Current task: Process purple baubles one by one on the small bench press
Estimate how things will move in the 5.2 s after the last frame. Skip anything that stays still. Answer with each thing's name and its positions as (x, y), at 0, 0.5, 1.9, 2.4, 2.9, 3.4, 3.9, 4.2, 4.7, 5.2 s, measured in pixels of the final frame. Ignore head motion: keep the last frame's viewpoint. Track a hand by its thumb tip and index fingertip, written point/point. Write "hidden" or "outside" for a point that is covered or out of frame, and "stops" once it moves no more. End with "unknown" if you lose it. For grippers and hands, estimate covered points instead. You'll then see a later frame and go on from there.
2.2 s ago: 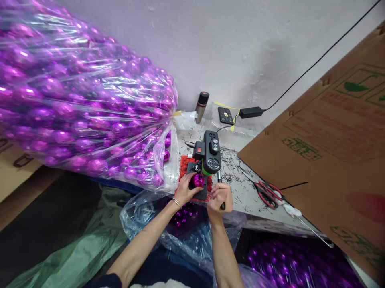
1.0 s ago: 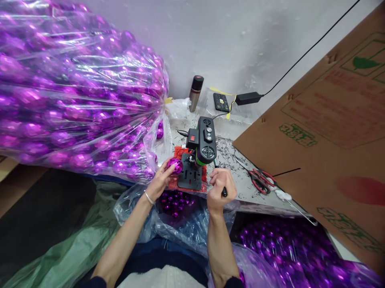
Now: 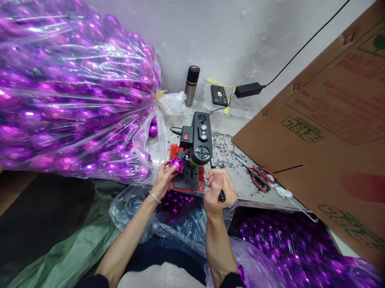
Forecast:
black-handled press lever: (220, 189) (219, 189) (205, 189) (213, 191) (210, 191) (210, 191) (215, 189) (219, 186) (218, 189) (216, 190)
shiny purple bauble: (177, 166) (187, 169) (189, 170) (186, 186) hidden hidden hidden hidden hidden hidden
shiny purple bauble: (153, 130) (153, 130) (153, 130) (153, 130) (154, 133) (154, 136) (158, 142) (178, 169) (188, 170) (184, 169)
left hand: (177, 164)/(173, 161) (190, 175)/(183, 163) (193, 178)/(186, 165) (188, 198)/(183, 179) (156, 129)/(155, 121) (155, 128)/(154, 127) (158, 137)/(160, 135) (175, 165)/(176, 163) (189, 175)/(185, 163) (185, 172)/(183, 163)
right hand: (214, 175)/(205, 187) (213, 177)/(205, 188) (206, 189)/(196, 192) (212, 181)/(202, 191) (209, 184)/(199, 193) (209, 184)/(199, 193) (215, 177)/(203, 188) (218, 172)/(207, 187) (214, 177)/(203, 187) (212, 178)/(203, 190)

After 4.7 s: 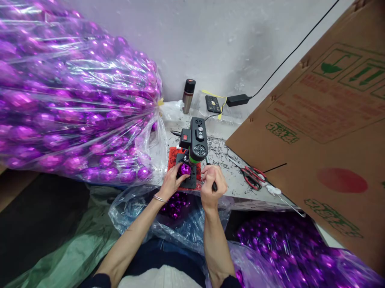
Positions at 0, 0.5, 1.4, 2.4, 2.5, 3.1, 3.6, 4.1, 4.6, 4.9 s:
black-handled press lever: (213, 181) (211, 182) (210, 182) (205, 185) (205, 185) (201, 187) (209, 184) (208, 184) (209, 183) (212, 181)
shiny purple bauble: (186, 170) (183, 168) (188, 168) (187, 168) (187, 167) (187, 169) (184, 188) hidden hidden hidden
shiny purple bauble: hidden hidden hidden hidden hidden hidden hidden hidden (164, 159) (173, 167)
left hand: (187, 175)/(183, 164) (184, 172)/(181, 164) (189, 173)/(186, 163) (190, 174)/(186, 165) (190, 175)/(186, 165) (190, 174)/(186, 165) (185, 192)/(181, 178) (147, 160)/(146, 154) (162, 155)/(164, 151) (169, 158)/(172, 164)
right hand: (209, 170)/(201, 180) (208, 172)/(200, 182) (207, 172)/(199, 181) (204, 183)/(195, 186) (204, 182)/(195, 187) (201, 185)/(193, 189) (207, 176)/(199, 185) (205, 177)/(198, 186) (207, 176)/(198, 185) (209, 171)/(201, 182)

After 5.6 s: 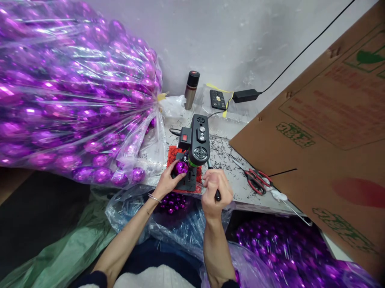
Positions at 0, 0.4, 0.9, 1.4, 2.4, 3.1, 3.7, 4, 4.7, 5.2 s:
black-handled press lever: (215, 188) (215, 190) (211, 191) (206, 192) (206, 191) (208, 192) (208, 191) (209, 191) (213, 190) (213, 190)
shiny purple bauble: (182, 167) (186, 173) (188, 172) (188, 172) (189, 172) hidden hidden hidden hidden hidden
shiny purple bauble: hidden hidden hidden hidden hidden hidden (142, 164) (147, 160) (178, 168) (186, 172)
left hand: (185, 173)/(179, 160) (188, 179)/(184, 165) (191, 178)/(187, 165) (191, 178)/(188, 165) (192, 178)/(189, 164) (139, 162)/(143, 165) (144, 169)/(142, 157) (153, 166)/(148, 150) (180, 170)/(174, 161) (187, 178)/(184, 164)
right hand: (211, 176)/(202, 187) (210, 178)/(201, 188) (207, 183)/(198, 191) (206, 188)/(195, 192) (207, 187)/(198, 194) (208, 183)/(198, 193) (207, 184)/(197, 193) (208, 184)/(198, 192) (210, 180)/(200, 190) (210, 181)/(200, 190)

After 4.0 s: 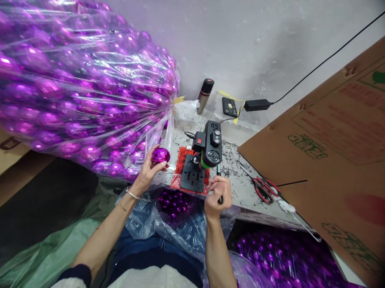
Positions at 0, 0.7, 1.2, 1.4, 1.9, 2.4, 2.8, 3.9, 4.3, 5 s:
black-handled press lever: (220, 191) (225, 190) (225, 190) (225, 190) (216, 192) (215, 192) (214, 192) (220, 191) (227, 189) (227, 188)
shiny purple bauble: (160, 158) (187, 168) (194, 173) (196, 173) (196, 173) (196, 173) (197, 173) hidden hidden hidden
shiny purple bauble: hidden hidden hidden hidden hidden hidden hidden (162, 136) (160, 136) (191, 170)
left hand: (166, 163)/(161, 148) (189, 170)/(184, 161) (195, 179)/(193, 165) (197, 179)/(195, 165) (198, 180)/(195, 166) (198, 180)/(195, 166) (199, 179)/(196, 165) (167, 143)/(163, 133) (156, 128)/(157, 128) (194, 175)/(189, 163)
right hand: (220, 184)/(209, 192) (222, 180)/(212, 189) (222, 181)/(212, 189) (222, 181)/(212, 189) (215, 188)/(205, 191) (215, 191)/(205, 193) (215, 190)/(204, 193) (220, 183)/(209, 192) (225, 177)/(214, 188) (224, 177)/(215, 187)

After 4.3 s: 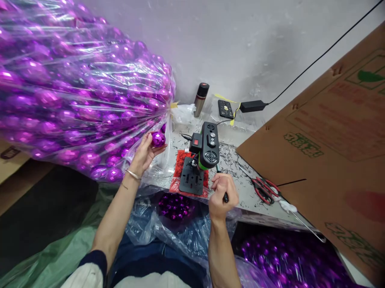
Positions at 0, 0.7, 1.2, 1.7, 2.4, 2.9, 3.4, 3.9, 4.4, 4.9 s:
black-handled press lever: (224, 190) (224, 189) (222, 192) (214, 194) (211, 195) (225, 187) (222, 191) (221, 193) stops
shiny purple bauble: (158, 140) (190, 174) (195, 176) (195, 177) (196, 176) (194, 176) (181, 195) hidden hidden hidden
left hand: (154, 132)/(155, 132) (193, 178)/(188, 167) (198, 182)/(194, 168) (199, 183)/(194, 169) (199, 183)/(195, 169) (198, 183)/(194, 169) (185, 203)/(180, 187) (182, 224)/(177, 199) (155, 139)/(158, 130) (165, 136)/(162, 132)
right hand: (221, 179)/(211, 190) (221, 179)/(212, 189) (218, 183)/(209, 191) (213, 192)/(203, 194) (211, 193)/(201, 196) (227, 175)/(214, 187) (223, 179)/(210, 190) (222, 182)/(210, 192) (219, 185)/(208, 194) (218, 185)/(207, 194)

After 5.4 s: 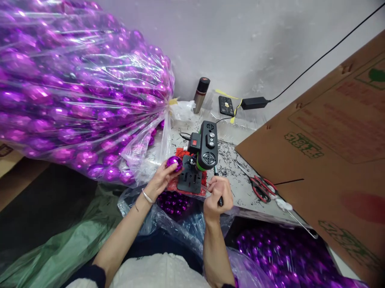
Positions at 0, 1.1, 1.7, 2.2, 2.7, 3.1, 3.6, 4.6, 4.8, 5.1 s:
black-handled press lever: (219, 194) (216, 195) (212, 195) (211, 195) (221, 190) (215, 193) stops
shiny purple bauble: (174, 166) (193, 174) (193, 175) (194, 174) (193, 174) hidden hidden hidden hidden hidden
shiny purple bauble: hidden hidden hidden hidden hidden hidden (154, 139) (188, 171) (191, 172) (193, 173)
left hand: (177, 163)/(177, 160) (195, 182)/(192, 167) (196, 183)/(193, 168) (195, 181)/(193, 167) (195, 184)/(192, 169) (161, 152)/(164, 144) (156, 146)/(155, 137) (193, 176)/(187, 166) (195, 179)/(190, 166) (197, 181)/(192, 167)
right hand: (218, 184)/(207, 194) (214, 187)/(203, 193) (211, 193)/(201, 195) (211, 192)/(201, 195) (219, 180)/(208, 190) (215, 185)/(204, 193) (214, 185)/(203, 193) (217, 182)/(207, 190) (216, 183)/(206, 191) (214, 186)/(204, 193)

